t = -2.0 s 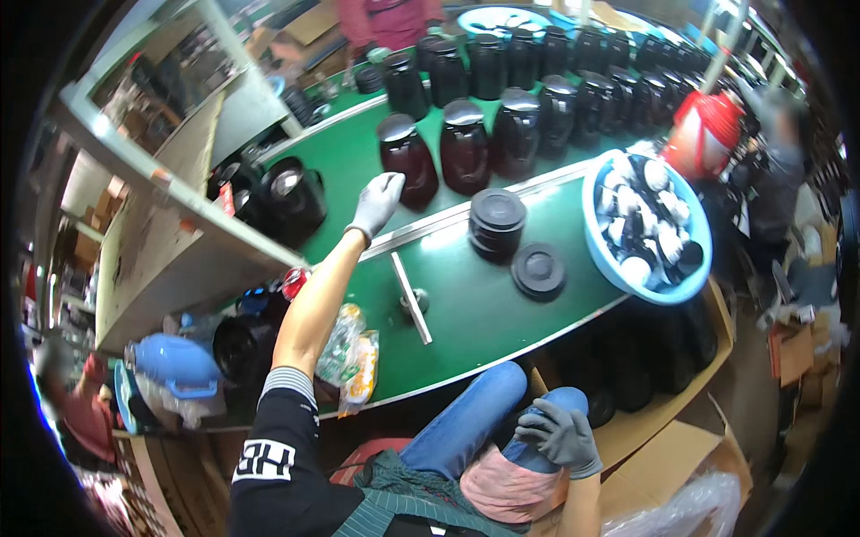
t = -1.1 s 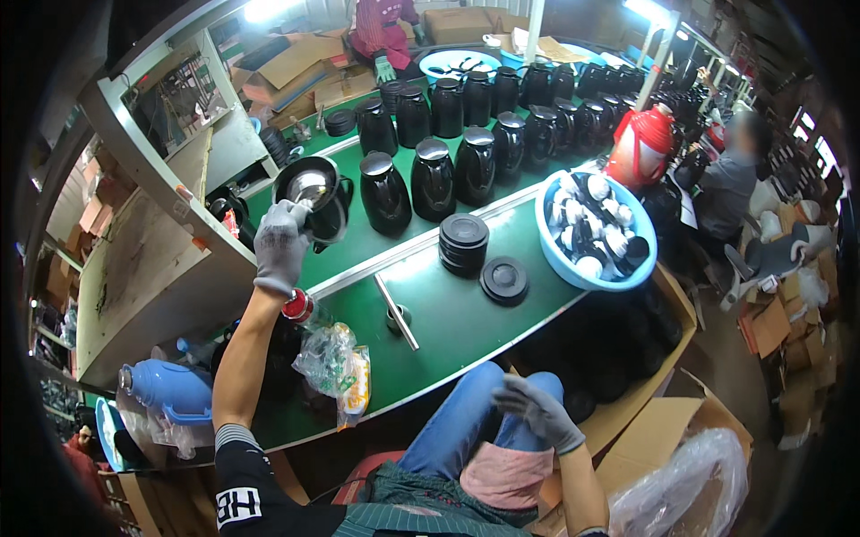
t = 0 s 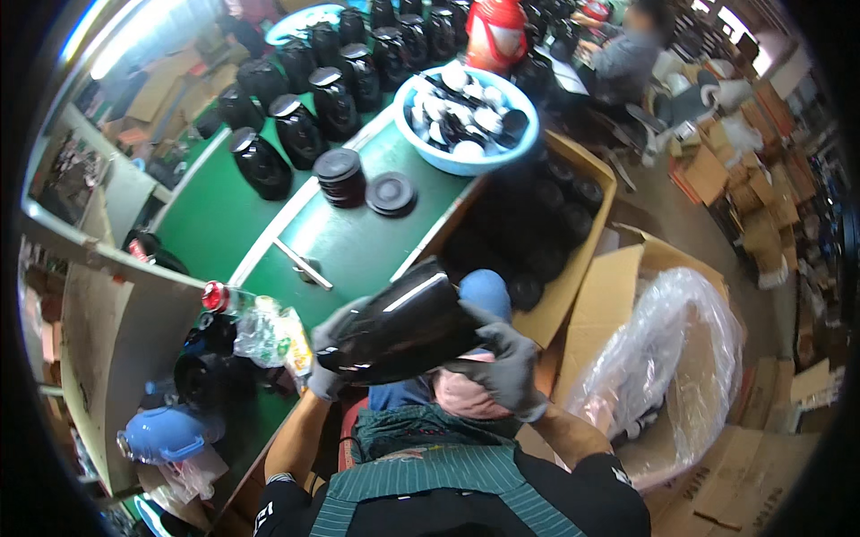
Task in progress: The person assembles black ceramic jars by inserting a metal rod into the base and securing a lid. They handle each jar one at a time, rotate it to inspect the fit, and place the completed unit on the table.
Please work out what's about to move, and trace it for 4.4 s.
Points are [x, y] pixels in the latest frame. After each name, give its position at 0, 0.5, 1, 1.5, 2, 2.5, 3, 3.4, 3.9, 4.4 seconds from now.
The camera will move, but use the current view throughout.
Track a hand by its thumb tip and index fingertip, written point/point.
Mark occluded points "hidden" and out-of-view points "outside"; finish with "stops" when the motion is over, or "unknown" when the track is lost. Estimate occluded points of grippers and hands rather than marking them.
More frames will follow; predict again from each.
glossy black jug: [400, 329] [362, 333] [365, 314] [369, 338] [369, 357] [355, 339] [360, 339] [368, 350] [386, 357] [384, 362]
round black base cap: [390, 193] [390, 193] [390, 193] [390, 193] [390, 193] [385, 196] [391, 314] [404, 335] [443, 333] [445, 337]
black and white stopper lid: hidden [455, 134] [392, 190] [442, 270] [458, 153] stops
left hand: [370, 333]/[366, 301] [340, 337]/[353, 321] [344, 324]/[358, 307] [358, 343]/[366, 318] [344, 355]/[357, 338] [346, 361]/[364, 349] [353, 341]/[367, 320] [355, 352]/[372, 331] [344, 360]/[341, 332] [337, 359]/[336, 332]
right hand: [451, 365]/[459, 320] [452, 138]/[459, 133] [404, 208]/[407, 176] [434, 279]/[445, 270] [431, 157]/[453, 149] [377, 213]/[389, 182] [412, 364]/[386, 292] [426, 391]/[399, 317] [445, 310]/[430, 313] [444, 302]/[417, 306]

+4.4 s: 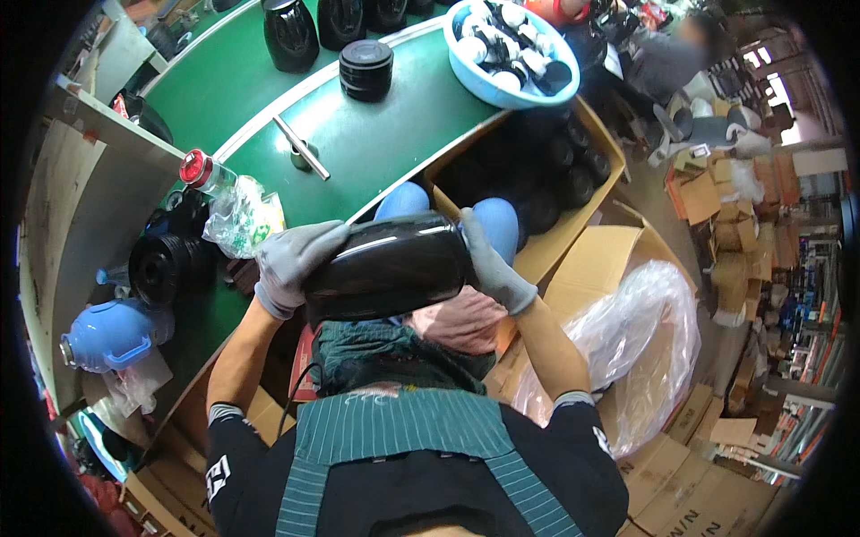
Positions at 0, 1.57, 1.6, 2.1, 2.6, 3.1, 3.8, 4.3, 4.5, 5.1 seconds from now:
glossy black jug: [387, 266] [376, 261] [379, 263] [466, 251] [485, 266] [473, 293] [487, 267] [418, 308] [410, 327] [410, 327]
round black base cap: [462, 252] [472, 252] [472, 255] hidden hidden hidden hidden [425, 268] [429, 271] [452, 298]
metal T-handle wrench: [302, 149] [302, 149] [302, 149] [302, 149] [302, 149] [302, 149] [302, 149] [296, 154] [350, 141] [447, 274]
left hand: [330, 254]/[338, 222] [332, 253]/[335, 221] [333, 254]/[335, 219] [416, 284]/[438, 213] [463, 344]/[486, 301] [473, 375]/[470, 319] [424, 347]/[416, 317] [289, 161]/[306, 137] [344, 175]/[350, 151] [453, 324]/[451, 239]
right hand: [469, 215]/[429, 216] [480, 261]/[460, 199] [474, 250]/[455, 202] [485, 237]/[470, 219] [518, 250]/[498, 232] [524, 265]/[485, 245] [558, 247]/[519, 228] [454, 257]/[455, 215] [511, 250]/[483, 213] [469, 204]/[439, 190]

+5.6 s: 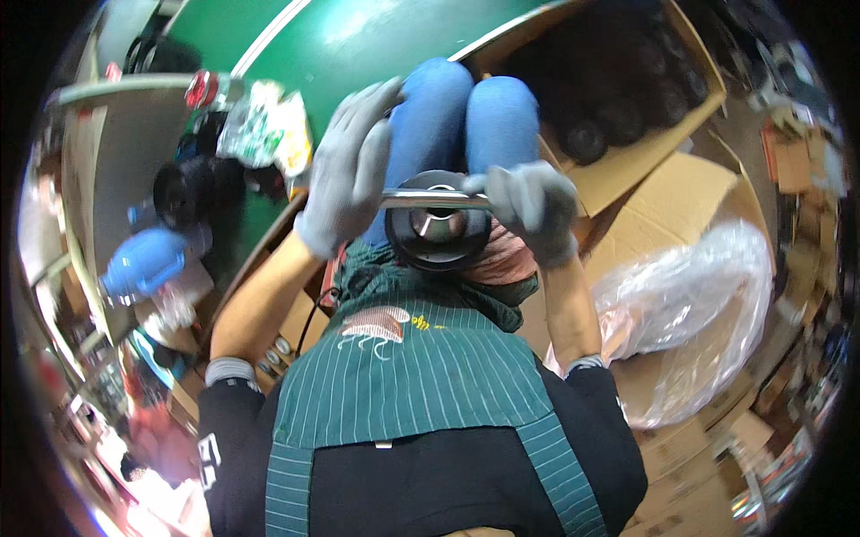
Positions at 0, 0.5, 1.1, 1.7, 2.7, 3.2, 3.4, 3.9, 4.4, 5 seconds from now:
glossy black jug: [438, 244] [438, 244] [438, 244] [438, 244] [438, 244] [438, 244] [438, 244] [448, 241] [480, 188] [416, 134]
round black base cap: [438, 224] [439, 216] [425, 200] hidden [442, 228] [441, 236] [445, 225] [449, 218] [565, 193] hidden
metal T-handle wrench: [437, 203] [451, 184] [433, 195] [456, 228] [441, 195] [456, 217] [458, 204] [350, 45] [323, 60] [323, 60]
left hand: [388, 127]/[400, 86] [525, 98]/[535, 124] [589, 153]/[590, 154] [458, 205]/[415, 194] [439, 207]/[399, 208] [456, 154]/[426, 165] [466, 156]/[436, 165] [350, 62]/[347, 77] [346, 129]/[326, 74] [392, 161]/[374, 162]
right hand: [509, 190]/[513, 206] [463, 339]/[485, 325] [378, 331]/[356, 308] [504, 59]/[436, 53] [527, 125]/[530, 170] [540, 277]/[517, 302] [558, 255]/[527, 284] [437, 283]/[476, 204] [525, 265]/[558, 189] outside

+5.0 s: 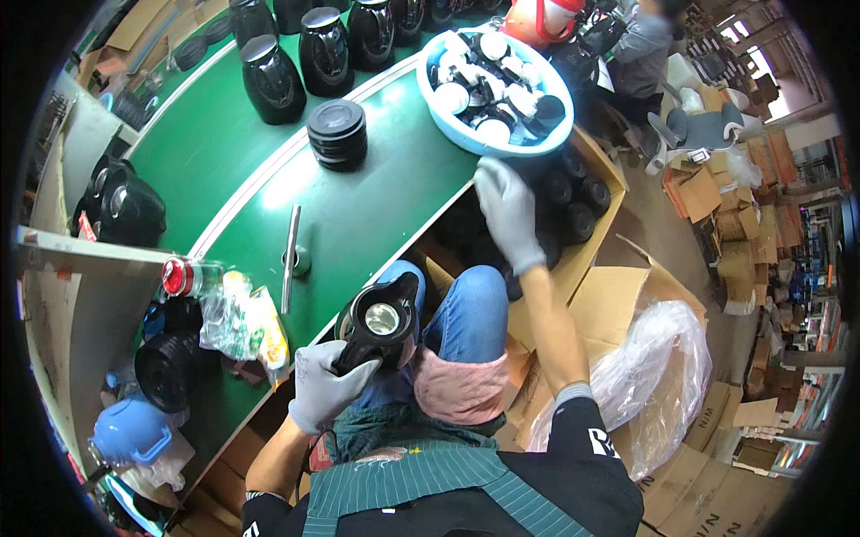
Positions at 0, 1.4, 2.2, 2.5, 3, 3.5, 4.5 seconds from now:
glossy black jug: [380, 326] [414, 346] [414, 357] [413, 363] [245, 183] [242, 115] [243, 111]
glossy black jug: [130, 212] [130, 212] [130, 212] [130, 212] [130, 212] [130, 212] [205, 194]
black and white stopper lid: [451, 98] [490, 375] [477, 389] [487, 397] [236, 139] [226, 86] [225, 82]
left hand: [376, 365]/[360, 364] [446, 393]/[422, 379] [436, 395]/[416, 384] [439, 407]/[430, 402] [257, 187]/[253, 197] [242, 115]/[247, 125] [198, 248]/[200, 221]
right hand: [479, 176]/[481, 165] [483, 393]/[495, 326] [487, 382]/[490, 352] [467, 386]/[486, 357] [466, 320]/[438, 328] [474, 310]/[435, 324] [396, 331]/[380, 280]

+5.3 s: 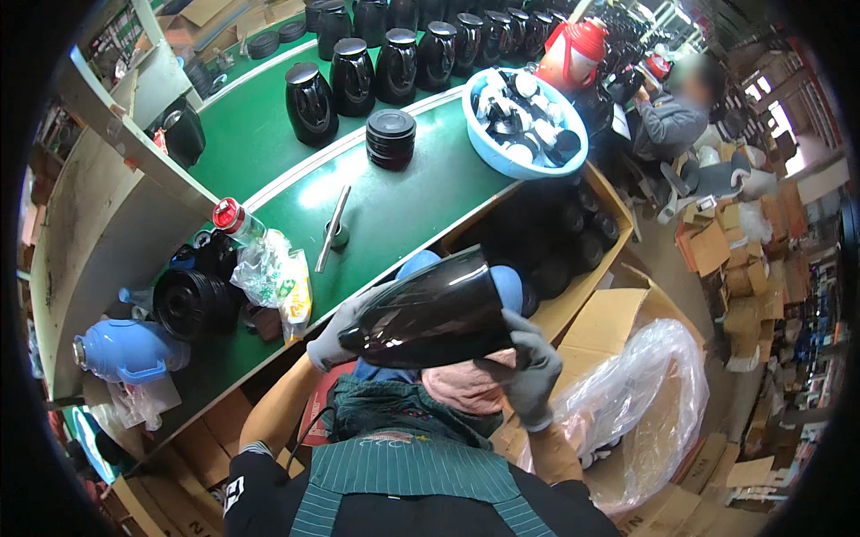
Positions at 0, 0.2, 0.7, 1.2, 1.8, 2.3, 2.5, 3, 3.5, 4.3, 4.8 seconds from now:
glossy black jug: [430, 314] [398, 315] [349, 322] [357, 316] [369, 301] [395, 329] [404, 308] [410, 325] [411, 322] [393, 314] [407, 329]
round black base cap: [391, 125] [391, 125] [391, 125] [385, 151] [413, 267] [451, 330] [474, 302] [486, 326] [494, 314] [469, 304] [479, 322]
left hand: [394, 334]/[397, 282] [375, 321]/[385, 290] [332, 315]/[352, 299] [339, 309]/[354, 293] [374, 325]/[376, 295] [368, 310]/[396, 306] [349, 313]/[373, 297] [355, 313]/[369, 299] [362, 305]/[372, 282] [352, 314]/[355, 282] [369, 317]/[374, 289]
right hand: [479, 359]/[502, 335] [450, 368]/[464, 346] [399, 169]/[416, 138] [380, 173]/[387, 134] [412, 325]/[410, 231] [437, 397]/[451, 307] [465, 335]/[471, 272] [485, 359]/[489, 273] [494, 309]/[479, 268] [477, 317]/[467, 272] [479, 318]/[468, 285]

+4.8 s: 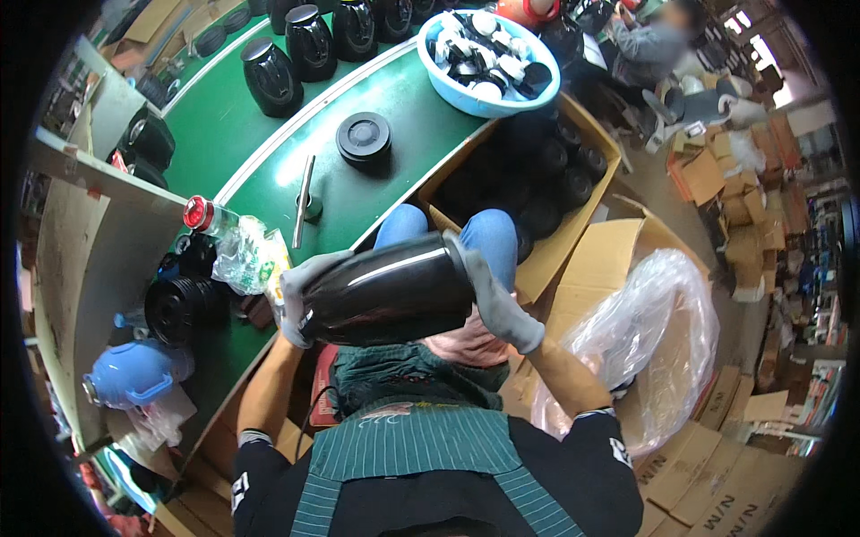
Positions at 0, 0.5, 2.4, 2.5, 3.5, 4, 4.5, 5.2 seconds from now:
glossy black jug: [387, 290] [388, 289] [482, 296] [480, 298] [420, 316] [438, 316] stops
round black base cap: [462, 273] [468, 275] hidden hidden [418, 295] [440, 303] [441, 301] [419, 311]
metal T-handle wrench: [305, 203] [305, 203] [305, 203] [305, 203] [300, 193] [431, 271] [433, 274] [420, 287]
left hand: [348, 284]/[349, 254] [340, 285]/[344, 256] [433, 359]/[443, 329] [427, 357]/[439, 329] [310, 207]/[287, 194] [420, 303]/[417, 253] [468, 326]/[436, 246] [384, 283]/[373, 247]
right hand: [461, 268]/[448, 234] [478, 297]/[458, 230] [498, 299]/[472, 280] [499, 303]/[472, 280] [412, 299]/[416, 251] [460, 224]/[441, 213] [409, 240]/[392, 226] [443, 239]/[420, 249]

